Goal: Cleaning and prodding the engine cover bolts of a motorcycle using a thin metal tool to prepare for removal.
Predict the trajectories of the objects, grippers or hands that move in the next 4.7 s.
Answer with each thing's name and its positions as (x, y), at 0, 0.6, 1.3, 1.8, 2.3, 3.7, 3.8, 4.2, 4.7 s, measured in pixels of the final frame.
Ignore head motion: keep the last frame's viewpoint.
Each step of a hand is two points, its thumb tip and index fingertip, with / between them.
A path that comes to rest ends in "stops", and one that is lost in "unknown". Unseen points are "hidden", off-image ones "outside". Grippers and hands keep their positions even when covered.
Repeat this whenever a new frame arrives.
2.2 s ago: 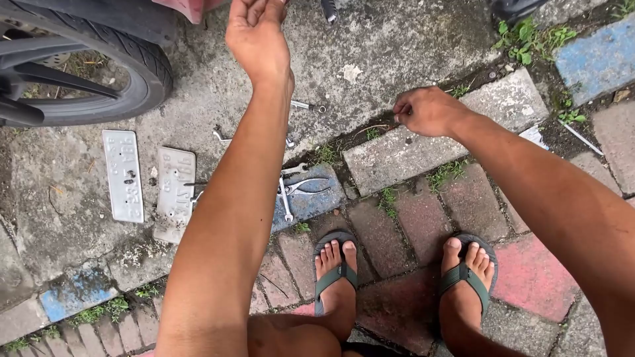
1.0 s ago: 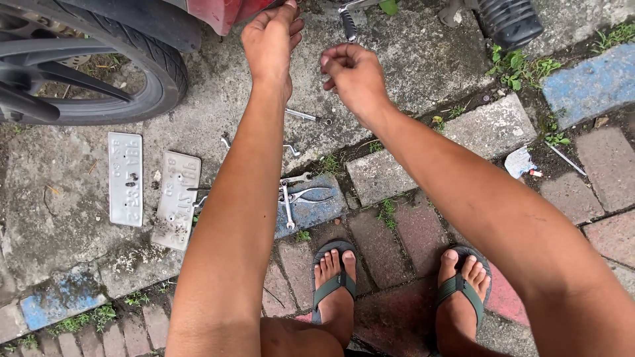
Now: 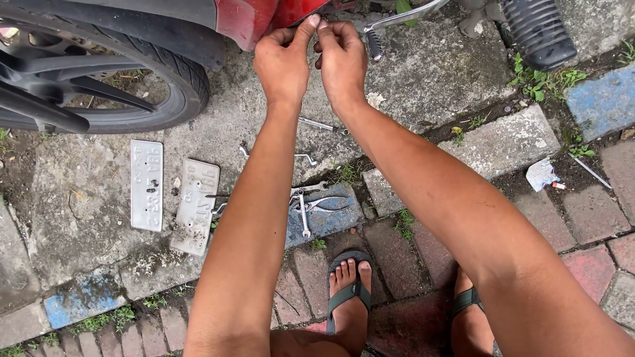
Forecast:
left hand: (316, 16)/(315, 39) (319, 17)/(317, 41) (310, 20)/(318, 39) (309, 20)/(315, 44) (309, 20)/(312, 49) (238, 83)/(239, 77) (244, 106)/(248, 100) (250, 152)/(251, 154) (247, 146)/(240, 139)
right hand: (321, 22)/(319, 34) (322, 22)/(317, 28) (328, 20)/(317, 30) (331, 23)/(317, 27) (327, 24)/(322, 28) (330, 30)/(319, 24) (330, 30)/(323, 22) (332, 27)/(321, 23) (333, 29)/(319, 28)

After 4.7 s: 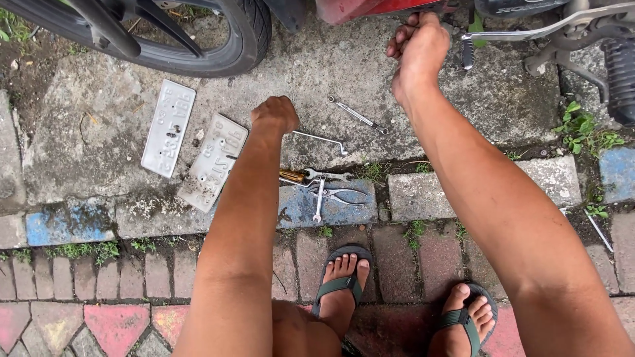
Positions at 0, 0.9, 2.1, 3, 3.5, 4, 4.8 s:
left hand: (286, 117)/(279, 108) (293, 184)/(302, 164) (333, 140)/(330, 142) (332, 139)/(328, 128) (323, 135)/(319, 129) (340, 114)/(347, 98) (337, 115)/(345, 93)
right hand: (419, 25)/(408, 21) (432, 210)/(440, 220) (435, 177)/(434, 171) (387, 145)/(385, 141) (382, 150)/(381, 146) (520, 237)/(532, 248) (450, 266)/(467, 275)

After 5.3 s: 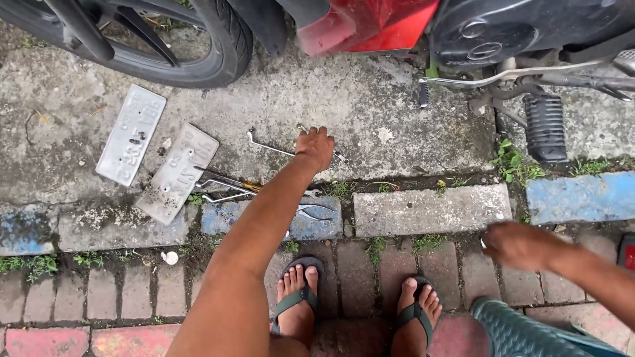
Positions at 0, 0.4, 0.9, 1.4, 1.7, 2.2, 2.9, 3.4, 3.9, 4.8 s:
short offset ring wrench: (337, 155) (337, 155) (320, 135) (375, 115) (387, 86) (412, 71) (412, 69) (386, 138) (393, 134) (408, 70)
left hand: (323, 151)/(324, 145) (311, 148)/(312, 139) (281, 151)/(279, 139) (336, 106)/(337, 99) (347, 85)/(353, 74) (355, 86)/(360, 75) (378, 68)/(379, 55) (357, 159)/(361, 156) (386, 173)/(383, 175) (366, 84)/(371, 69)
right hand: (490, 257)/(487, 250) (352, 156)/(353, 143) (338, 157)/(339, 151) (366, 138)/(359, 135) (390, 109)/(379, 112) (429, 93)/(423, 93) (434, 89)/(433, 82) (397, 130)/(401, 123) (397, 122)/(374, 117) (414, 81)/(410, 80)

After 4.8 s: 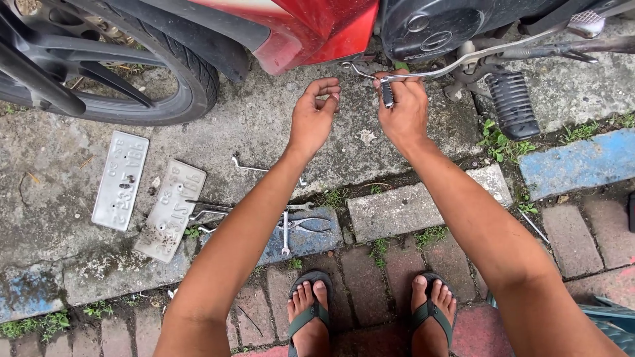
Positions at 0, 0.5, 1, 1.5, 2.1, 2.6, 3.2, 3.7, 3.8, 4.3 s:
short offset ring wrench: (372, 76) (377, 71) (378, 72) (378, 76) (336, 185) stops
small silver combination wrench: (285, 232) (285, 232) (285, 232) (285, 232) (285, 232) (285, 232) (285, 232) (285, 232) (279, 228) (301, 204)
left hand: (335, 96)/(338, 81) (340, 94)/(341, 67) (342, 69)/(346, 71) (342, 71)/(346, 88) (255, 181)/(256, 173) (282, 182)/(286, 172) (252, 179)/(257, 172) (285, 225)/(279, 231) (290, 236)/(281, 243) (310, 212)/(307, 213)
right hand: (382, 85)/(378, 84) (392, 79)/(400, 73) (404, 74)/(407, 70) (407, 83)/(412, 77) (360, 169)/(361, 158) (388, 178)/(384, 169) (386, 170)/(381, 164) (377, 174)/(372, 171) (375, 176)/(369, 173) (336, 194)/(334, 185)

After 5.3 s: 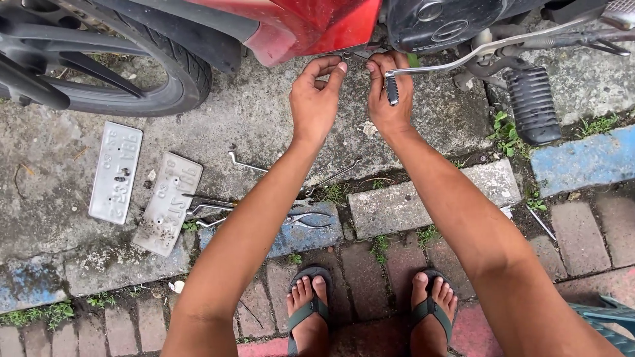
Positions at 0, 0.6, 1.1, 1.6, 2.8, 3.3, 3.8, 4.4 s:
small silver combination wrench: (363, 58) (359, 54) (360, 53) (333, 69) (367, 64) (365, 54) (360, 49) (358, 58)
left hand: (343, 66)/(342, 62) (342, 59)/(343, 62) (342, 58)/(346, 59) (318, 65)/(324, 60) (334, 84)/(328, 75) (342, 70)/(337, 72) (343, 54)/(341, 72) (342, 56)/(342, 69)
right hand: (375, 63)/(371, 61) (377, 57)/(389, 52) (379, 59)/(391, 53) (328, 79)/(320, 87) (380, 74)/(380, 74) (382, 68)/(391, 54) (380, 52)/(396, 43) (373, 64)/(378, 66)

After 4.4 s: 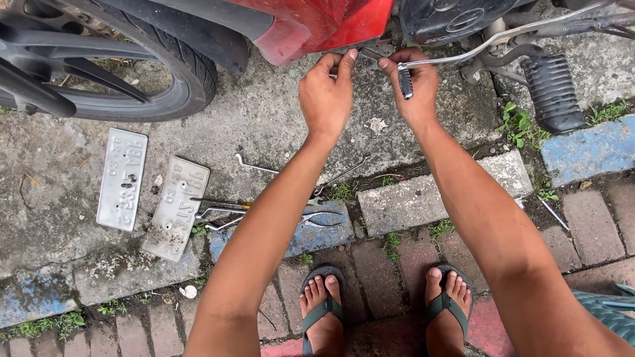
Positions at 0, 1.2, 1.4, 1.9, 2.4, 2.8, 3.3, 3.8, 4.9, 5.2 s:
small silver combination wrench: (372, 55) (379, 52) (375, 51) (338, 64) (379, 84) (381, 57) (383, 55) (381, 52) (342, 67) (367, 81)
left hand: (353, 53)/(352, 66) (347, 75)/(348, 59) (350, 68)/(349, 59) (317, 80)/(312, 69) (323, 80)/(320, 72) (356, 61)/(358, 54) (355, 62)/(357, 55) (346, 141)/(338, 125) (359, 84)/(359, 89) (341, 73)/(340, 75)
right hand: (382, 60)/(387, 62) (403, 79)/(397, 57) (400, 81)/(398, 57) (324, 80)/(315, 80) (389, 92)/(377, 92) (408, 69)/(405, 70) (411, 65)/(404, 62) (402, 55)/(407, 58) (335, 106)/(326, 105) (387, 93)/(375, 96)

